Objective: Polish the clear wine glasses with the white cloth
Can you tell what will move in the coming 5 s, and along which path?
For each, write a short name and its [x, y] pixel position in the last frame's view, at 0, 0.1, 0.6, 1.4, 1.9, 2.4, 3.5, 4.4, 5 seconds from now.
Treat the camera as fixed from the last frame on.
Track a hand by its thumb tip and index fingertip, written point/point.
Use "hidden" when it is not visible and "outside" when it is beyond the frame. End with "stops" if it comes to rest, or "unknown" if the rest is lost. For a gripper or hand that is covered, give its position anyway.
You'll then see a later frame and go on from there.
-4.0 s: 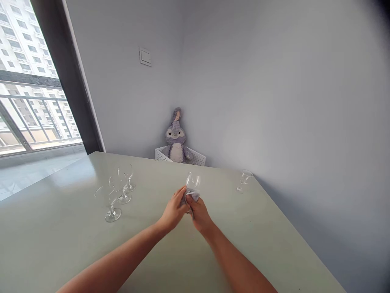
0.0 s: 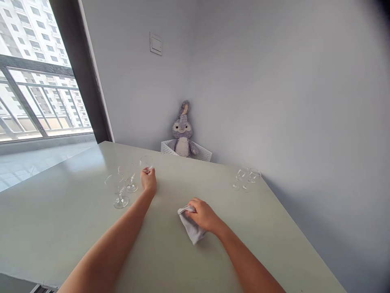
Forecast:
white cloth: [192, 225] [195, 213] [213, 195] [202, 195] [200, 199] [203, 201] [192, 190] [196, 198] [200, 188]
clear wine glass: [146, 167] [154, 167] [193, 184] [196, 190] [195, 194] [197, 197] [191, 195] [197, 186] [176, 187]
left hand: [154, 169]/[150, 168] [160, 170]/[157, 170] [189, 188]/[190, 185] [192, 194]/[193, 196] [191, 198]/[192, 195] [193, 201]/[191, 203] [179, 199]/[177, 202] [191, 190]/[194, 183] [182, 182]/[176, 181]
right hand: [187, 210]/[190, 214] [195, 198]/[196, 204] [219, 178]/[217, 183] [208, 209]/[196, 194] [201, 209]/[193, 201] [203, 206]/[198, 204] [195, 204]/[186, 192] [195, 193]/[190, 191] [192, 200]/[188, 193]

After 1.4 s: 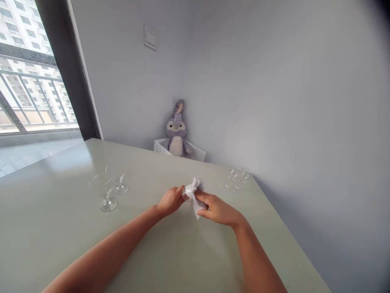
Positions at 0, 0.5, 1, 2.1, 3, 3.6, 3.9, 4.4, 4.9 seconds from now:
white cloth: [195, 196] [193, 201] [195, 203] [185, 192] [189, 200] [193, 190] [178, 198] [165, 231] [168, 234]
clear wine glass: [189, 192] [188, 196] [189, 199] [183, 197] [190, 188] [168, 189] [164, 185] [163, 178] [204, 181]
left hand: [185, 195]/[186, 197] [184, 199]/[184, 196] [186, 203]/[183, 205] [172, 200]/[169, 204] [184, 192]/[187, 184] [175, 184]/[169, 182] [172, 181]/[173, 185] [167, 176]/[160, 171] [188, 200]/[181, 184]
right hand: [200, 212]/[189, 196] [194, 211]/[186, 203] [195, 208]/[191, 206] [187, 207]/[179, 194] [188, 195]/[182, 193] [185, 202]/[181, 195] [179, 206]/[177, 193] [180, 205]/[178, 211] [199, 188]/[198, 187]

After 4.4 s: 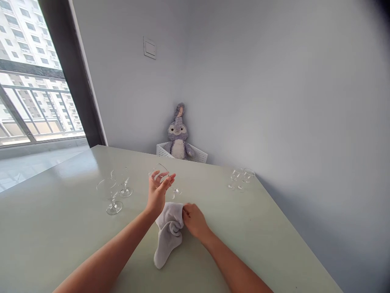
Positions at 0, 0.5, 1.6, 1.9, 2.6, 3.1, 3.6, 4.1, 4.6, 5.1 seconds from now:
white cloth: [169, 232] [172, 235] [173, 229] [168, 229] [188, 214] [176, 212] [179, 208] [182, 202] [187, 202] [188, 201]
clear wine glass: [165, 179] [205, 182] [223, 177] stops
clear wine glass: [110, 195] [110, 195] [110, 195] [110, 195] [149, 186] [173, 191] [175, 196] [178, 198] [182, 197] [182, 196]
left hand: [169, 178]/[162, 173] [190, 201]/[183, 186] [160, 195]/[158, 189] [105, 201]/[86, 198] [154, 191]/[150, 180] [175, 196]/[174, 181] [175, 199]/[179, 186] [178, 205]/[179, 196] [178, 200]/[179, 202] [179, 201]/[177, 200]
right hand: [183, 206]/[181, 212] [202, 189]/[200, 188] [183, 208]/[189, 215] [174, 211]/[177, 213] [193, 193]/[195, 191] [185, 192]/[180, 197] [176, 202]/[173, 195] [181, 206]/[180, 207] [187, 204]/[184, 202] [185, 207]/[180, 203]

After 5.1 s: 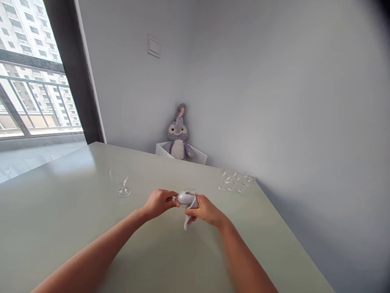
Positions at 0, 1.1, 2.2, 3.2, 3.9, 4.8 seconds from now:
white cloth: [190, 204] [190, 194] [188, 188] [158, 244] stops
clear wine glass: [183, 199] [186, 196] [167, 188] [168, 184] [210, 181] [214, 179]
left hand: [180, 204]/[177, 202] [182, 204]/[184, 193] [169, 184]/[168, 183] [173, 190]/[165, 178] [179, 202]/[177, 188] [173, 195]/[173, 185]
right hand: [186, 211]/[181, 205] [199, 186]/[192, 188] [193, 193]/[185, 197] [179, 208]/[176, 209] [206, 185]/[205, 185] [207, 192]/[205, 195]

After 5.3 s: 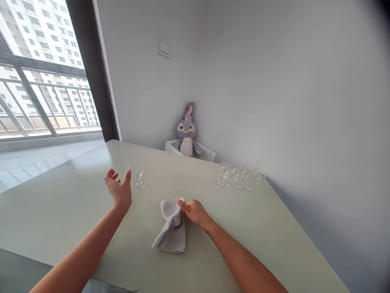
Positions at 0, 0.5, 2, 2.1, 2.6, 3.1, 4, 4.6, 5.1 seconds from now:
white cloth: [172, 226] [191, 193] [193, 197] [195, 202] [200, 200] [202, 198] [207, 200] [198, 189] [197, 188]
clear wine glass: [137, 175] [162, 169] [188, 192] [188, 196] [193, 195] [196, 194] [195, 201] [194, 197] [195, 189]
left hand: [129, 172]/[114, 170] [166, 173]/[159, 164] [187, 199]/[188, 196] [187, 199]/[186, 206] [190, 199]/[190, 205] [193, 199]/[196, 196] [190, 202]/[190, 210] [192, 204]/[188, 206] [189, 197]/[189, 183]
right hand: [179, 203]/[190, 216] [203, 183]/[205, 192] [193, 198]/[190, 199] [195, 201]/[194, 205] [200, 201]/[197, 203] [202, 199]/[199, 200] [216, 206]/[212, 207] [195, 188]/[194, 195] [207, 183]/[199, 183]

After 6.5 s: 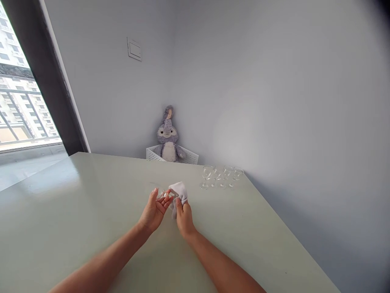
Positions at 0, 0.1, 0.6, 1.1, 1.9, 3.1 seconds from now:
white cloth: [179, 195] [176, 201] [161, 229] [161, 229] [161, 229] [181, 220]
clear wine glass: [162, 194] [160, 191] [163, 193] [210, 185] stops
left hand: [158, 189]/[161, 189] [156, 187]/[156, 184] [169, 197]/[169, 189] [171, 201]/[169, 192] [170, 201]/[170, 196] [165, 198]/[166, 194]
right hand: [177, 199]/[176, 193] [173, 200]/[168, 204] [175, 202]/[175, 196] [207, 193]/[205, 192] [211, 191]/[209, 195] [188, 243]/[192, 226]

